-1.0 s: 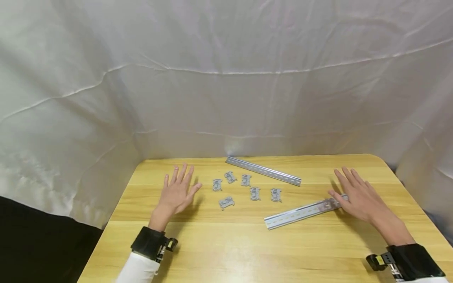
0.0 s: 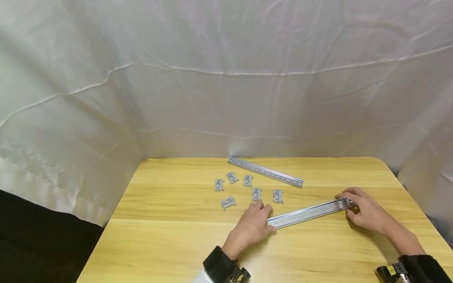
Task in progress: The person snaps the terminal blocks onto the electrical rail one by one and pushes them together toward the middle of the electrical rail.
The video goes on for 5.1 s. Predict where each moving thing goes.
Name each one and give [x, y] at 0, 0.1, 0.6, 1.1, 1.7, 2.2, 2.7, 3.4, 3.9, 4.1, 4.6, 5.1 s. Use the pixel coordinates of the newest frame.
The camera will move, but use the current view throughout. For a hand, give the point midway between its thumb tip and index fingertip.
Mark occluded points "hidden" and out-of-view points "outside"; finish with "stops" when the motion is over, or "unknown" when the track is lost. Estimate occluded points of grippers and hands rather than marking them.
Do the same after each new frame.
silver slotted metal rail: [310, 213] [311, 213] [311, 213] [300, 219] [278, 224] [264, 223] [255, 219] stops
gray terminal block: [277, 197] [277, 197] [277, 197] [277, 197] [277, 197] [277, 197] [277, 197] [277, 197] [277, 197] [277, 196] [280, 195] [299, 205]
left hand: [276, 221] [278, 222] [279, 224] [265, 224] [242, 224] [226, 220] [218, 215] stops
right hand: [343, 204] [343, 204] [343, 206] [334, 216] [313, 224] [299, 224] [290, 222] [288, 221] [278, 196] [275, 196] [278, 196] [298, 205]

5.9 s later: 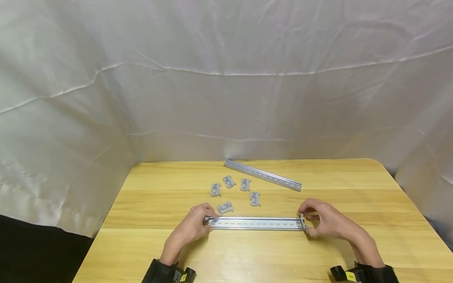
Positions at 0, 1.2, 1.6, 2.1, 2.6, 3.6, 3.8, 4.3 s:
gray terminal block: [303, 222] [295, 223] [282, 223] [267, 222] [254, 221] [247, 222] stops
right hand: [305, 222] [295, 223] [284, 222] [268, 222] [255, 222] [248, 220] [247, 219] [232, 201]

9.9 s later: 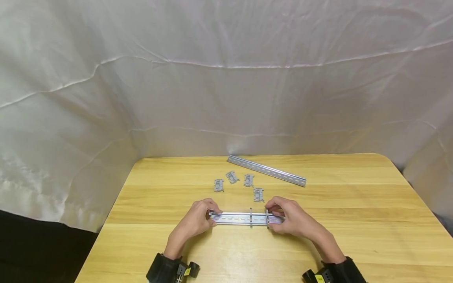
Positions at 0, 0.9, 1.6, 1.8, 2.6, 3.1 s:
gray terminal block: [268, 219] [258, 218] stops
right hand: [269, 217] [259, 217] [256, 217] [256, 216] [261, 196] [255, 196]

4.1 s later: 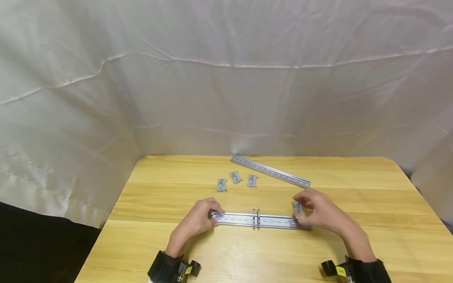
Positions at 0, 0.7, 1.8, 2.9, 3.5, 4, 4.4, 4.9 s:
gray terminal block: [297, 208] [317, 221] [305, 222] [282, 221] [269, 220] [263, 220] [259, 219] [258, 219]
right hand: [295, 207] [318, 221] [306, 223] [284, 221] [271, 220] [264, 219] [261, 219] [259, 219]

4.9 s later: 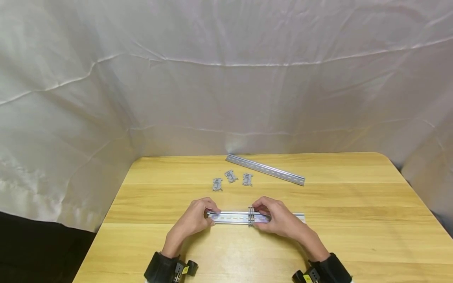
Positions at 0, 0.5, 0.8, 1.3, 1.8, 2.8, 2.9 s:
silver slotted metal rail: [256, 218] [255, 218] [255, 218] [255, 217] [253, 207] [251, 197] [251, 196]
gray terminal block: [249, 217] [249, 217] [249, 216] [249, 215] [247, 205] [246, 195] [246, 196]
gray terminal block: [251, 217] [251, 217] [251, 216] [251, 215] [249, 205] [248, 195] [248, 196]
gray terminal block: [253, 217] [253, 217] [253, 216] [253, 215] [251, 205] [250, 195] [250, 196]
left hand: [218, 217] [218, 217] [218, 217] [218, 216] [217, 207] [218, 198] [217, 197]
right hand: [254, 217] [266, 213] [288, 217] [291, 218] [288, 208] [285, 198] [285, 198]

